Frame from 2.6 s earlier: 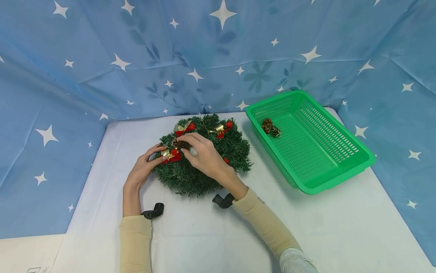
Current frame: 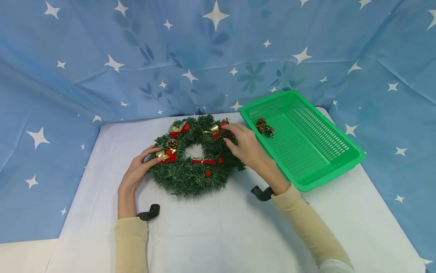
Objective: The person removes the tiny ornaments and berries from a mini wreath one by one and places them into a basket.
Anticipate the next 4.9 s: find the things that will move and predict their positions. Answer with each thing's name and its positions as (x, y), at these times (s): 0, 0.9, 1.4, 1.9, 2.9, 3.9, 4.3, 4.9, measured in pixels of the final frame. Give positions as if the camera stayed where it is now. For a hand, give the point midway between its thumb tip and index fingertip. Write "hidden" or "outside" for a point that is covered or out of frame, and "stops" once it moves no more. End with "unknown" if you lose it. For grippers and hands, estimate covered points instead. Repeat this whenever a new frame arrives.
small brown pine cone: (226, 134) (258, 121) (269, 117) (273, 120) (268, 128) (265, 130) stops
right hand: (226, 133) (259, 119) (269, 118) (272, 121) (268, 131) stops

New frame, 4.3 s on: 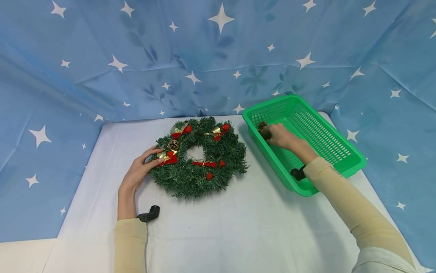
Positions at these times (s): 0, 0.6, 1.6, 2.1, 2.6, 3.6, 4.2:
right hand: (268, 137) (268, 136) (266, 127) (259, 124) (249, 121) (227, 126) (216, 129)

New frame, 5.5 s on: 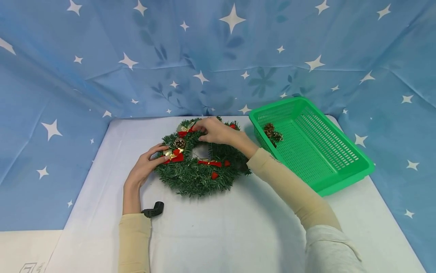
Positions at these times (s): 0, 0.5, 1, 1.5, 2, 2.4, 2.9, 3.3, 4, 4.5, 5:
small brown pine cone: (179, 143) (179, 143) (179, 143) (179, 143) (178, 143) (179, 142) (180, 140) (182, 138) (188, 137) (192, 136) (197, 135)
right hand: (198, 136) (191, 137) (185, 140) (182, 143) (180, 144) (180, 144) (181, 142) (182, 141) (187, 141) (191, 138) (196, 137)

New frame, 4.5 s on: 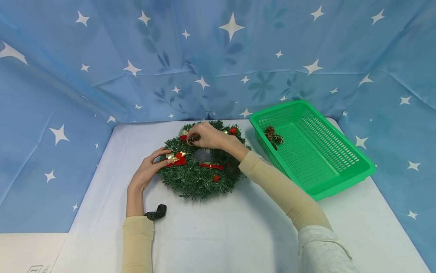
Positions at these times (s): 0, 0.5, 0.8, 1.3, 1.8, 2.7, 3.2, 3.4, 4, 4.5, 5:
small brown pine cone: (193, 139) (199, 138) (201, 137) (209, 134) (219, 132) (233, 127) (241, 125) (244, 124) (261, 122) (273, 127) (281, 132)
right hand: (193, 141) (198, 140) (201, 139) (209, 137) (218, 134) (233, 130) (242, 127) (245, 125) (263, 123) (275, 128) (284, 133)

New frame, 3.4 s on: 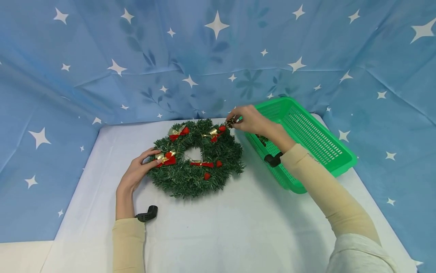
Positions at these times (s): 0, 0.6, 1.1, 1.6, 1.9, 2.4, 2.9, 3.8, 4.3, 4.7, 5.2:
small brown pine cone: (232, 121) (249, 119) (261, 124) (269, 129) (273, 133) (273, 140) (272, 140) stops
right hand: (233, 123) (250, 121) (263, 125) (271, 130) (275, 134) (275, 141) (274, 143) (275, 142) (275, 140) (274, 136) (267, 131)

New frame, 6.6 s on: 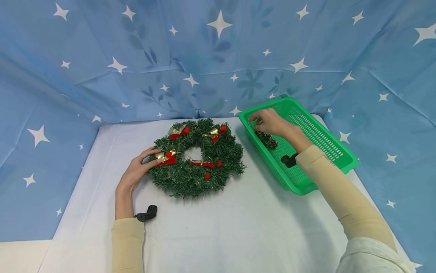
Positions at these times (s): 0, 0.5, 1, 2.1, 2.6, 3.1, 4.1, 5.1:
right hand: (255, 124) (250, 123) (243, 123) (229, 125) (225, 128) (223, 128) (225, 128) (232, 125)

